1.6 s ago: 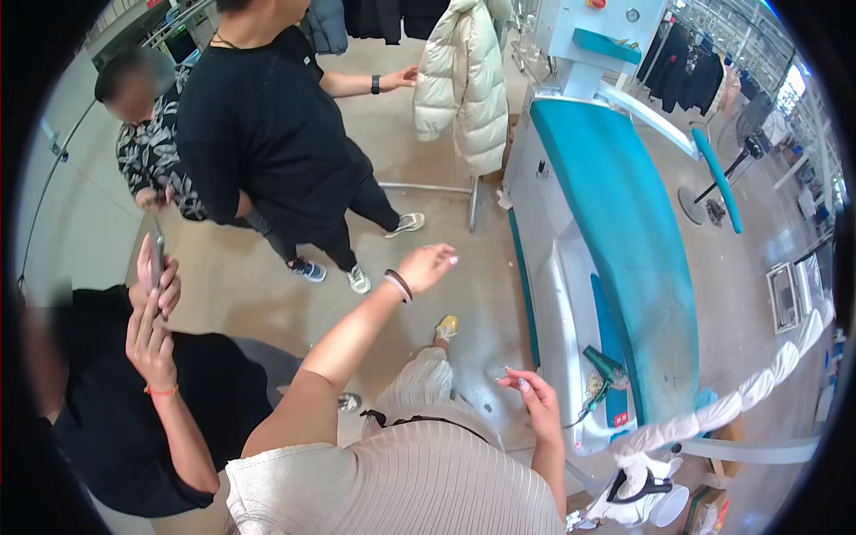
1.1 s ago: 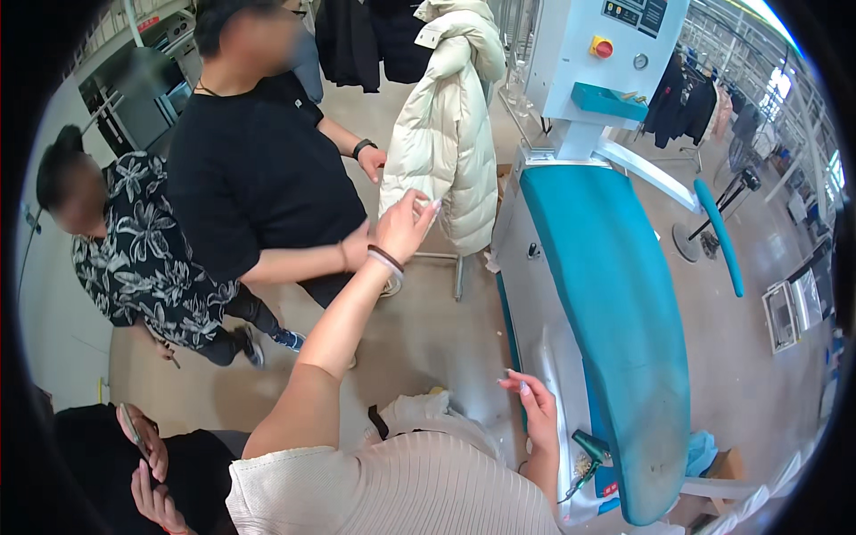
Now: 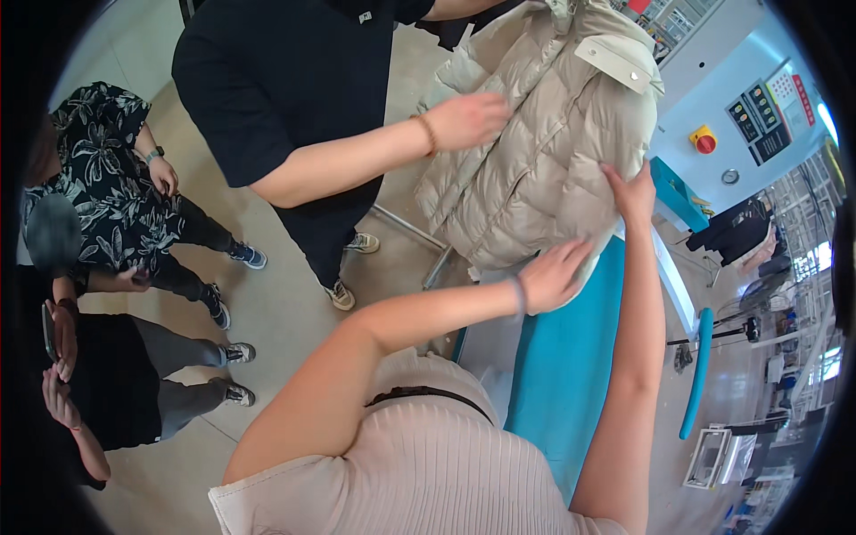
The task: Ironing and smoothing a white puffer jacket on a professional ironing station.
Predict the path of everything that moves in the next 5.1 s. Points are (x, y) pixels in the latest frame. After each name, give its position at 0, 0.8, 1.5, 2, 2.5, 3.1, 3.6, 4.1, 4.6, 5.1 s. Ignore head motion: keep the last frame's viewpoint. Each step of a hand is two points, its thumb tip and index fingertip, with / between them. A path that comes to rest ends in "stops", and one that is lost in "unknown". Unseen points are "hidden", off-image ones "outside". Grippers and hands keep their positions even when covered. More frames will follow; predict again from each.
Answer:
white puffer jacket: (548, 147) (547, 147) (537, 132) (540, 122) (543, 128) (531, 144) (544, 217) (615, 264) (588, 243) (569, 194)
left hand: (576, 285)/(588, 248) (422, 329)/(423, 322) (424, 326)/(424, 319) (395, 313)/(397, 306) (381, 309)/(383, 303) (414, 293)/(416, 287) (384, 238)/(383, 242) (524, 181)/(538, 169) (647, 62)/(653, 55) (503, 96)/(498, 97)
right hand: (615, 167)/(649, 155) (626, 53)/(650, 55) (593, 11)/(619, 3) (596, 34)/(634, 26) (603, 77)/(604, 64) (586, 150)/(590, 149) (681, 186)/(685, 186) (807, 356)/(809, 366) (697, 420)/(697, 431) (703, 339)/(703, 355)

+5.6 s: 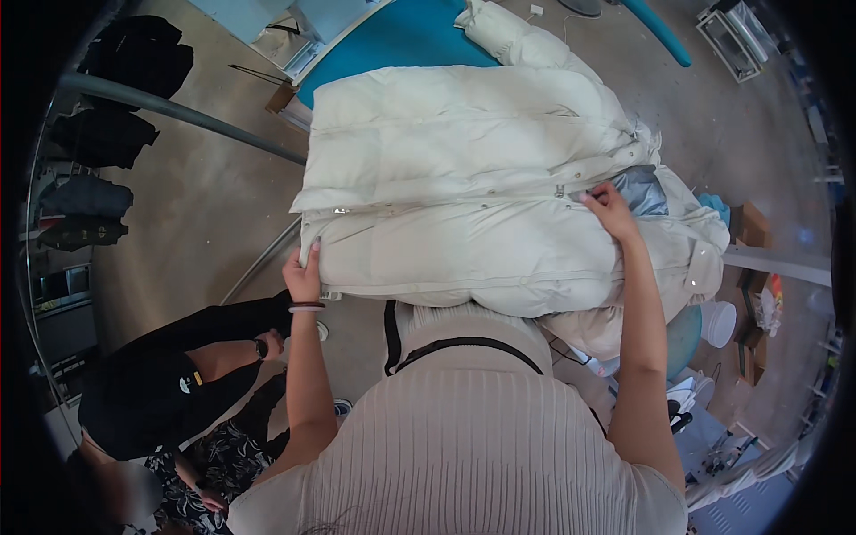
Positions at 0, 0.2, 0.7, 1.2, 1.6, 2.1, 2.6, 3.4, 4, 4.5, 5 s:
white puffer jacket: (495, 194) (501, 189) (524, 180) (550, 196) (521, 204) (509, 207) (516, 190) (559, 195) (533, 188) (527, 202) (550, 220)
left hand: (321, 242)/(318, 243) (354, 216)/(344, 216) (571, 200)/(550, 198) (550, 188)/(537, 201) (378, 204)/(381, 223) (414, 239)/(389, 217) (399, 40)/(396, 26) outside (384, 158)/(365, 133) (331, 165)/(343, 168) (333, 96)/(314, 92)
right hand: (585, 196)/(592, 197) (551, 196)/(553, 203) (592, 204)/(572, 199) (566, 185)/(560, 198) (600, 185)/(589, 194) (599, 137)/(587, 151) (581, 298)/(596, 288) (769, 242)/(771, 266) (608, 318)/(632, 326) (668, 374)/(657, 367) (637, 364)/(641, 363)

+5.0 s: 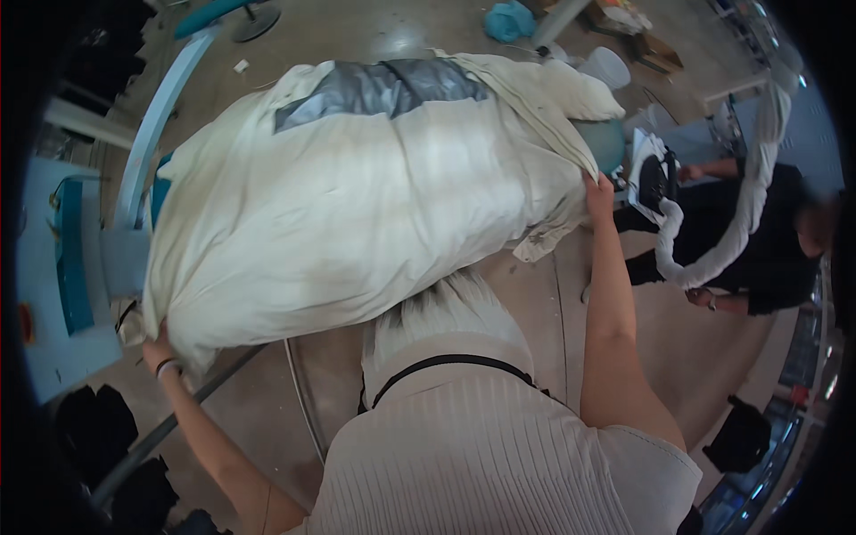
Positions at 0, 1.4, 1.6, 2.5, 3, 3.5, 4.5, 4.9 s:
white puffer jacket: (374, 187) (435, 160) (440, 167) (459, 218) (444, 225) (433, 208) (410, 195) (406, 204)
left hand: (170, 315)/(161, 328) (252, 171)/(257, 187) (260, 161)/(257, 181) (254, 338)/(270, 320) (243, 361)/(249, 343) (373, 338)/(382, 307) (438, 269)/(407, 270) (417, 320)/(405, 314)
right hand: (586, 174)/(589, 169) (552, 101)/(556, 102) (578, 119)/(578, 119) (620, 257)/(624, 251) (623, 263)/(627, 253) (525, 299)/(519, 287) (472, 265)/(470, 258) (466, 260)/(464, 254)

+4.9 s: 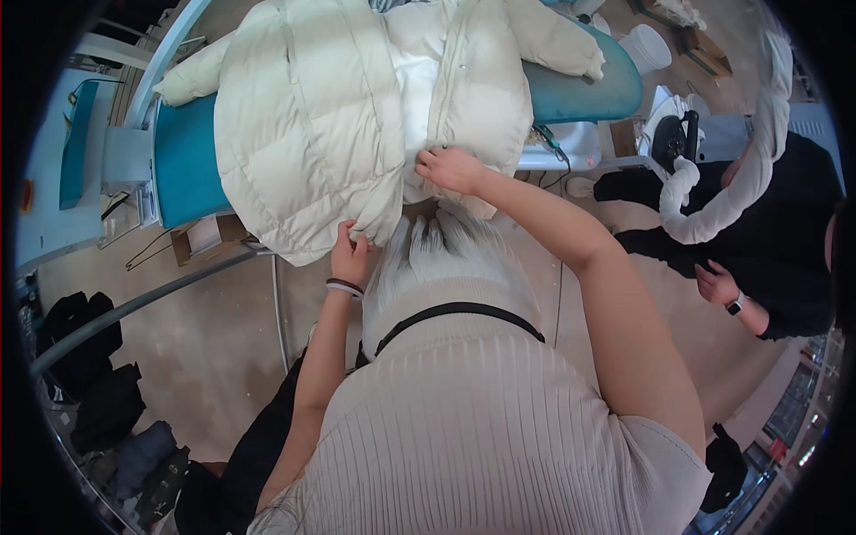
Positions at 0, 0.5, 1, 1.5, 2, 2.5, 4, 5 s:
white puffer jacket: (374, 107) (378, 103) (376, 96) (379, 80) (415, 76) (391, 88) (398, 78) (388, 83)
left hand: (368, 234)/(358, 227) (425, 193)/(415, 194) (373, 196)/(384, 188) (332, 219)/(328, 193) (301, 181)/(315, 171) (323, 192)/(325, 173) (324, 208)/(333, 212) (339, 222)/(344, 228)
right hand: (432, 176)/(431, 170) (439, 175)/(441, 170) (451, 179)/(453, 174) (416, 115)/(407, 74) (381, 152)/(399, 138) (318, 180)/(333, 187) (435, 175)/(435, 169) (457, 181)/(445, 169)

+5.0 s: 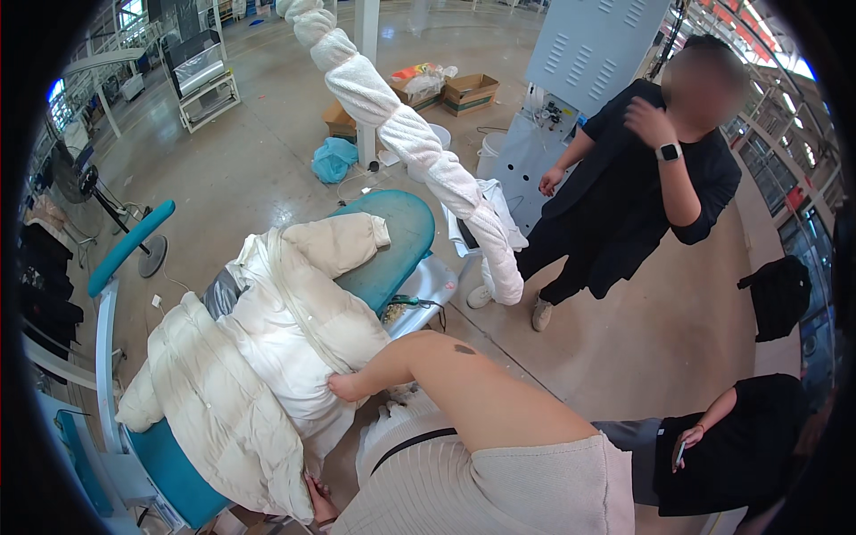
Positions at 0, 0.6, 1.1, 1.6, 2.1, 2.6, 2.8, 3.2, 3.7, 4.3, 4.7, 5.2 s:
white puffer jacket: (261, 358) (258, 359) (255, 359) (258, 369) (247, 389) (245, 385) (249, 386) (250, 387) (257, 383) (259, 397) stops
left hand: (303, 475)/(310, 477) (300, 444)/(304, 435) (296, 434)/(288, 425) (300, 422)/(295, 416) (284, 435)/(292, 438) (301, 429)/(307, 433) (311, 438)/(313, 445) (297, 454)/(314, 452) (321, 446)/(328, 446) (309, 435)/(309, 422) (308, 437)/(305, 424) (321, 447)/(317, 441)
right hand: (360, 393)/(347, 390) (333, 430)/(325, 421) (305, 436)/(299, 422) (317, 423)/(309, 417) (302, 422)/(296, 419) (302, 415)/(298, 411) (320, 419)/(311, 414) (330, 430)/(325, 426) (343, 431)/(337, 425) (324, 437)/(323, 431) (319, 433)/(318, 428) (329, 443)/(319, 429)

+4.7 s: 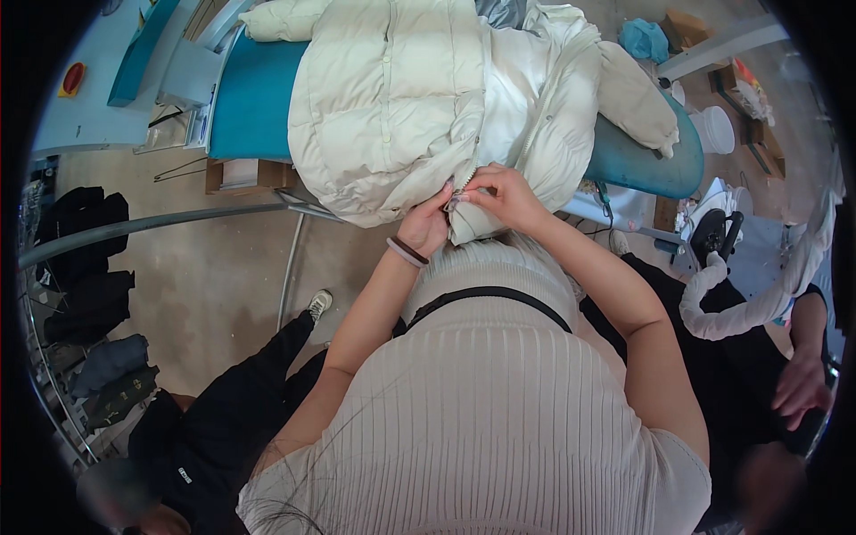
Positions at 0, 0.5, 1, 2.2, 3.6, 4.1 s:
white puffer jacket: (448, 107) (449, 107) (450, 97) (452, 96) (444, 119) (406, 121)
left hand: (448, 188)/(456, 174) (439, 204)/(441, 196) (442, 207)/(446, 200) (447, 201)/(457, 193) (433, 254)/(425, 230) (303, 332)/(298, 318)
right hand: (466, 198)/(468, 192) (461, 215)/(469, 195) (459, 219)/(466, 204) (458, 203)/(464, 195) (510, 111)/(519, 112) outside

